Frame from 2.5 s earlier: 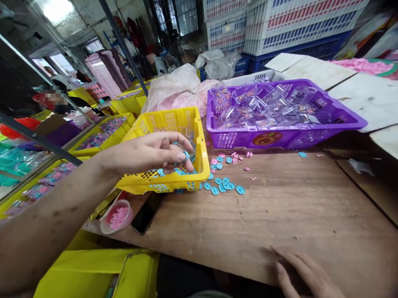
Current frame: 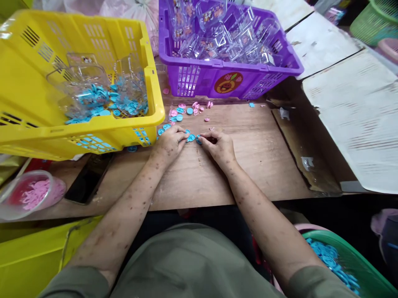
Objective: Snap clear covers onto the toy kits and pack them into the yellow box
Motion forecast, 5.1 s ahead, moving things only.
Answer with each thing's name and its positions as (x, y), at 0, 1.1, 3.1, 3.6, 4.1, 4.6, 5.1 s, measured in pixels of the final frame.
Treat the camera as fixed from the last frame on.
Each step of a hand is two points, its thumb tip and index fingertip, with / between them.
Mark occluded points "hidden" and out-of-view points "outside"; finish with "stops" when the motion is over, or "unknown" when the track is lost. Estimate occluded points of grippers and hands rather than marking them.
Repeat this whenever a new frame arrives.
left hand: (186, 139)/(190, 138) (196, 153)/(197, 150) (142, 119)/(144, 114) (137, 138)/(149, 137) (119, 114)/(121, 108) (86, 88)/(88, 83) (104, 105)/(108, 103)

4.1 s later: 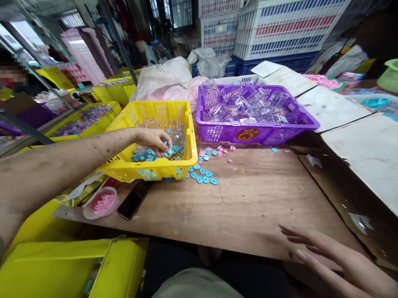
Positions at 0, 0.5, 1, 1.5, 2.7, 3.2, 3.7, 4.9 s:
left hand: (168, 155)/(168, 151) (156, 142)/(156, 137) (161, 150)/(161, 147) (161, 149)/(163, 146) (208, 190)/(215, 171) (203, 186)/(206, 183) (198, 188)/(199, 185) (200, 190)/(201, 185)
right hand: (289, 245)/(273, 222) (215, 176)/(209, 174) (227, 158)/(220, 160) (224, 160)/(218, 161) (208, 176)/(208, 175) (217, 171)/(215, 169) (214, 176)/(212, 170) (217, 180)/(213, 180)

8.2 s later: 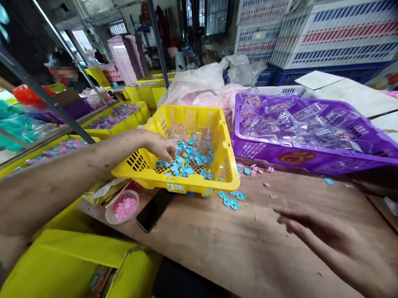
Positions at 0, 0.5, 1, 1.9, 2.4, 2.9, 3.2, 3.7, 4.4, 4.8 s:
yellow plastic basket: (183, 151) (187, 160) (184, 165) (184, 162) (183, 152) (174, 146) stops
small blue plastic disc: hidden hidden hidden hidden hidden hidden (240, 222) (259, 207) (247, 189) (242, 190)
left hand: (169, 163)/(172, 163) (174, 162)/(183, 165) (177, 161)/(183, 166) (191, 175)/(200, 178) (196, 164)/(195, 165) unknown
right hand: (276, 207)/(268, 201) (238, 189)/(231, 184) (238, 188)/(229, 184) (234, 192)/(224, 192) (238, 188)/(230, 189) (240, 192)/(236, 199) (240, 227)/(232, 215) (254, 209)/(249, 197) (244, 189)/(242, 184) (244, 191)/(238, 187)

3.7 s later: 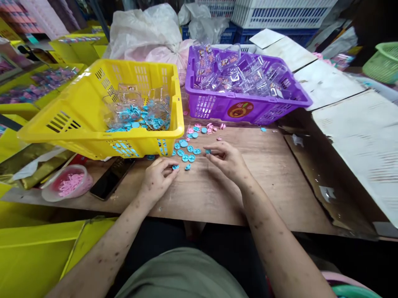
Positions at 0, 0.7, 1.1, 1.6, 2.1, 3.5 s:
small blue plastic disc: (208, 152) (201, 142) (198, 144) hidden hidden hidden
left hand: (177, 168)/(178, 166) (184, 157)/(186, 153) stops
right hand: (202, 154)/(201, 147) (198, 142)/(198, 140) (199, 145)/(193, 142) (197, 148)/(190, 146) (197, 149)/(189, 148) (195, 153)/(191, 157)

